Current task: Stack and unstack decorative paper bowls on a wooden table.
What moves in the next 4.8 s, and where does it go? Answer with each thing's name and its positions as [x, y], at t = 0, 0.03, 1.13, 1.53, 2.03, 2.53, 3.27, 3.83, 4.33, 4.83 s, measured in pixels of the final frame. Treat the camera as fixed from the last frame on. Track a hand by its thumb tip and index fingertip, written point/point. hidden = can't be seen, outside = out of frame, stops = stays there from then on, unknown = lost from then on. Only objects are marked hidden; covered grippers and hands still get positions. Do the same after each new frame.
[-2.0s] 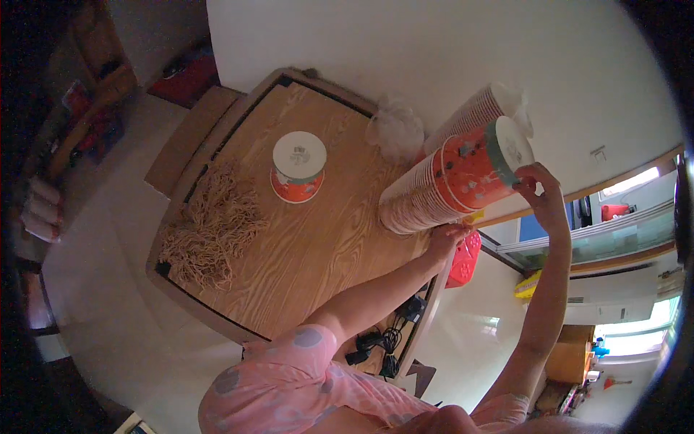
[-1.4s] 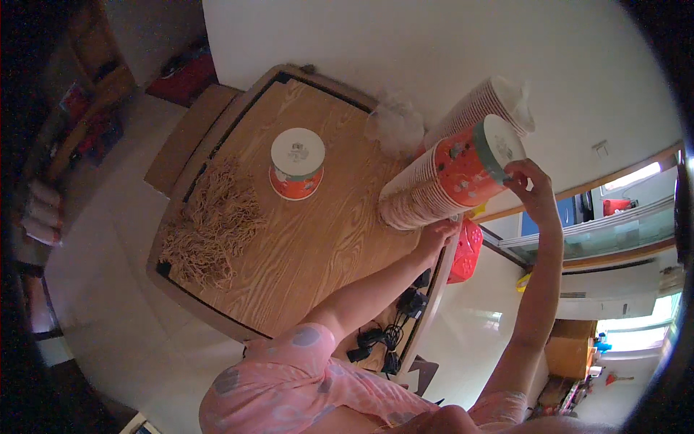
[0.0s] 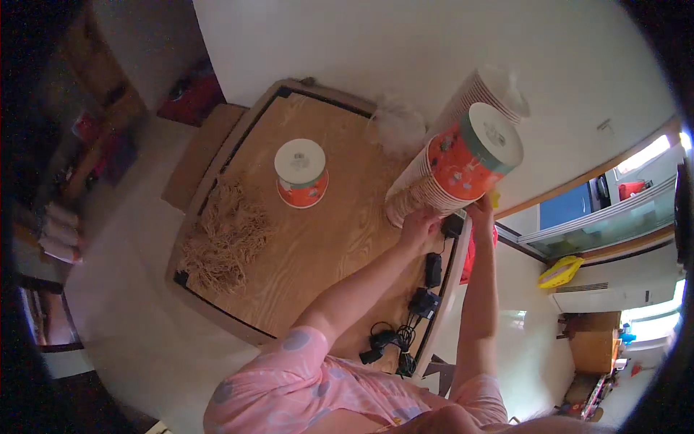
orange paper bowl with green band: [301, 173] [301, 173] [301, 173] [315, 179] [305, 184] [315, 200] [327, 225] [305, 208] [315, 200] [323, 207]
left hand: [434, 215]/[432, 220] [440, 216]/[438, 223] [290, 188]/[294, 189] [289, 180]/[289, 181] [285, 177]/[285, 182] [291, 190]/[298, 196] [292, 212]/[293, 215] [309, 211]/[310, 209] [313, 214]/[313, 207] [320, 218]/[320, 211]
right hand: [469, 198]/[471, 187] [474, 204]/[477, 193] [348, 207]/[346, 204] [346, 188]/[344, 185] [341, 202]/[341, 199] [355, 203]/[349, 196] [357, 211]/[356, 210] [332, 212]/[337, 208] [325, 209]/[329, 207] [329, 213]/[335, 212]

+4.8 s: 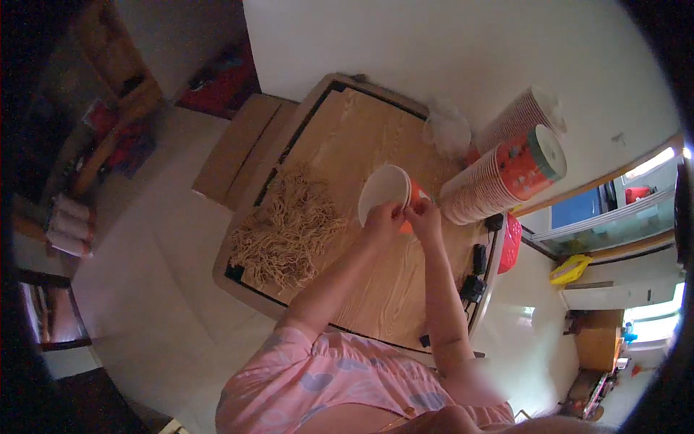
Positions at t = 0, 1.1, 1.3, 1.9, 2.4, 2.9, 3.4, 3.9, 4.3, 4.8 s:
orange paper bowl with green band: [413, 203] [399, 268] stops
orange paper bowl with green band: [383, 194] [385, 167] [393, 182] [385, 193] [391, 194] [393, 191] [388, 178] [387, 159] [384, 175] [383, 180]
left hand: [404, 212]/[402, 206] [366, 199]/[368, 197] [364, 209]/[368, 207] [387, 239]/[391, 228] [399, 245]/[398, 237] [389, 240]/[392, 231] [395, 233]/[399, 227] [386, 212]/[386, 208] [375, 213]/[378, 199] [355, 205]/[353, 189]
right hand: [407, 208]/[411, 207] [426, 266]/[426, 261] [449, 235]/[456, 221] [411, 233]/[410, 224] [411, 240]/[411, 232] [415, 235]/[415, 227] [410, 232]/[410, 225] [411, 211]/[410, 202] [396, 209]/[395, 205] [413, 210]/[412, 202]

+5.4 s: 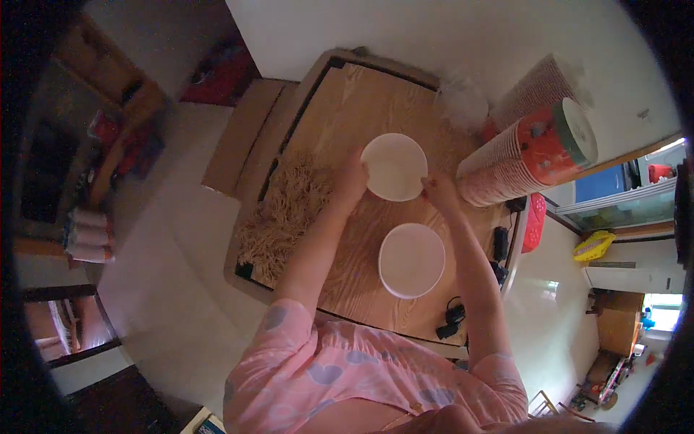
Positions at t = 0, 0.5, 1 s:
left hand: [362, 167]/[360, 153] [404, 200]/[403, 195] [400, 200]/[399, 198]
right hand: [424, 182]/[425, 176] [420, 198]/[418, 192] [411, 200]/[410, 195]

